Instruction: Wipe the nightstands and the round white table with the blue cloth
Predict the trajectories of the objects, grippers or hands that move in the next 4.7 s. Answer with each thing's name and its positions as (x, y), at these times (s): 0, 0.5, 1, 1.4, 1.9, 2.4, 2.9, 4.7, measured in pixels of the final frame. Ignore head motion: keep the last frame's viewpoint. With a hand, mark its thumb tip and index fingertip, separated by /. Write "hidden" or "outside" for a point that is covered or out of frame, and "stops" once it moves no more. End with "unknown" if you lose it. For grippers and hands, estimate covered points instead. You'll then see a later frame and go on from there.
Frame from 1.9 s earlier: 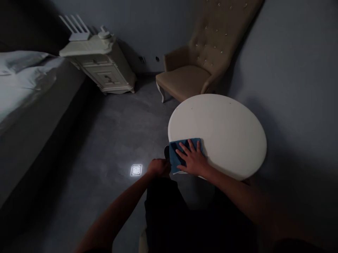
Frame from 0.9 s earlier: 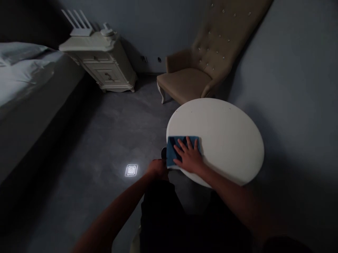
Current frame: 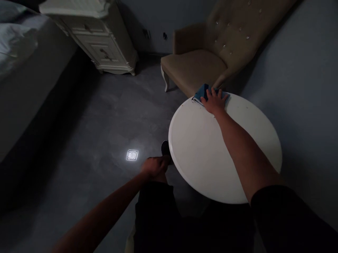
folded blue cloth: (210, 96) (209, 183) (216, 120) (225, 93) (229, 167) (241, 145) (248, 101) (276, 160)
left hand: (165, 161)/(165, 164) (170, 165)/(166, 168) (169, 163)/(168, 166) (166, 161)/(166, 162) (172, 165)/(167, 169) (172, 164)/(167, 168) (170, 160)/(168, 161) (174, 164)/(169, 166)
right hand: (201, 98)/(207, 90) (197, 191)/(197, 171) (206, 123)/(211, 113) (218, 94)/(226, 89) (218, 174)/(221, 156) (232, 149)/(234, 136) (246, 103)/(254, 97) (267, 168)/(282, 158)

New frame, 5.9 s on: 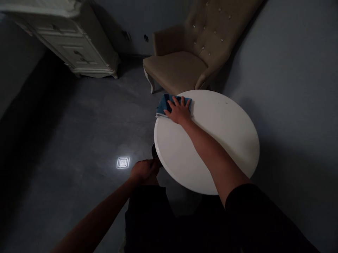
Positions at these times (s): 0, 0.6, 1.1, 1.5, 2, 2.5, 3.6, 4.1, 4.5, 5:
folded blue cloth: (173, 107) (236, 107) (244, 115) (185, 95) (209, 98) (245, 119) (242, 122) (208, 124) (162, 134) (252, 138)
left hand: (156, 163)/(155, 166) (158, 162)/(155, 168) (155, 165)/(155, 170) (156, 162)/(155, 167) (156, 163)/(153, 169) (155, 164)/(152, 170) (163, 165)/(159, 169) (156, 166)/(152, 169) (155, 165)/(152, 168) (158, 165)/(155, 170)
right hand: (163, 109)/(169, 100) (235, 107)/(243, 103) (242, 112)/(251, 111) (175, 96)/(181, 90) (201, 99)/(206, 93) (242, 117)/(250, 115) (234, 123)/(240, 116) (199, 127)/(204, 117) (155, 139)/(156, 125) (250, 138)/(256, 132)

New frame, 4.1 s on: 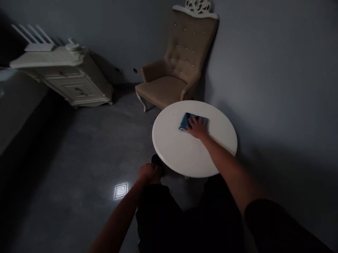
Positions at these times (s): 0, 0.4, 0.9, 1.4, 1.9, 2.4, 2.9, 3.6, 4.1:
folded blue cloth: (193, 123) (159, 136) (228, 127) (169, 138) (219, 132) (190, 139) (183, 143) (183, 151) (207, 153)
right hand: (186, 126)/(189, 119) (154, 140)/(153, 130) (226, 128)/(230, 123) (161, 144)/(163, 133) (212, 134)/(215, 127) (182, 144)/(184, 134) (177, 148)/(178, 138) (174, 158)/(175, 145) (201, 160)/(201, 147)

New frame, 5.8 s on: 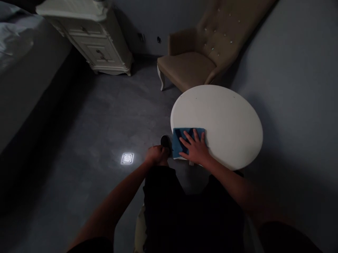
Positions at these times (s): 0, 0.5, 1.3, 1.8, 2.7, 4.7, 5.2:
folded blue cloth: (188, 143) (178, 101) (239, 97) (224, 111) (189, 144) (254, 134) (225, 161)
left hand: (164, 148)/(163, 152) (167, 145)/(165, 150) (169, 143)/(167, 149) (170, 145)/(167, 150) stops
right hand: (179, 153)/(179, 138) (171, 102)/(173, 98) (239, 95)/(245, 95) unknown

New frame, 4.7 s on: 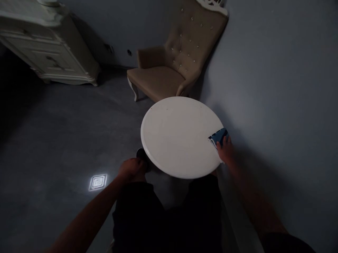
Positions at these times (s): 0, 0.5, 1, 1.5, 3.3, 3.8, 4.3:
folded blue cloth: (219, 139) (198, 168) (152, 153) (143, 117) (217, 150) (187, 172) (151, 151)
right hand: (216, 143)/(222, 136) (190, 178)/(192, 164) (143, 166)/(141, 150) (134, 121)/(137, 119) (214, 156)/(222, 148) (177, 183)/(179, 168) (142, 162)/(141, 147)

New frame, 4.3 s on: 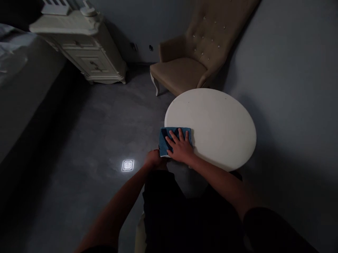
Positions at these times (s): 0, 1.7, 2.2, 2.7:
folded blue cloth: (174, 141) (228, 96) (248, 119) (238, 156)
right hand: (167, 150)/(166, 137) (228, 94)/(232, 94) (248, 119)/(254, 115) (233, 163)/(241, 153)

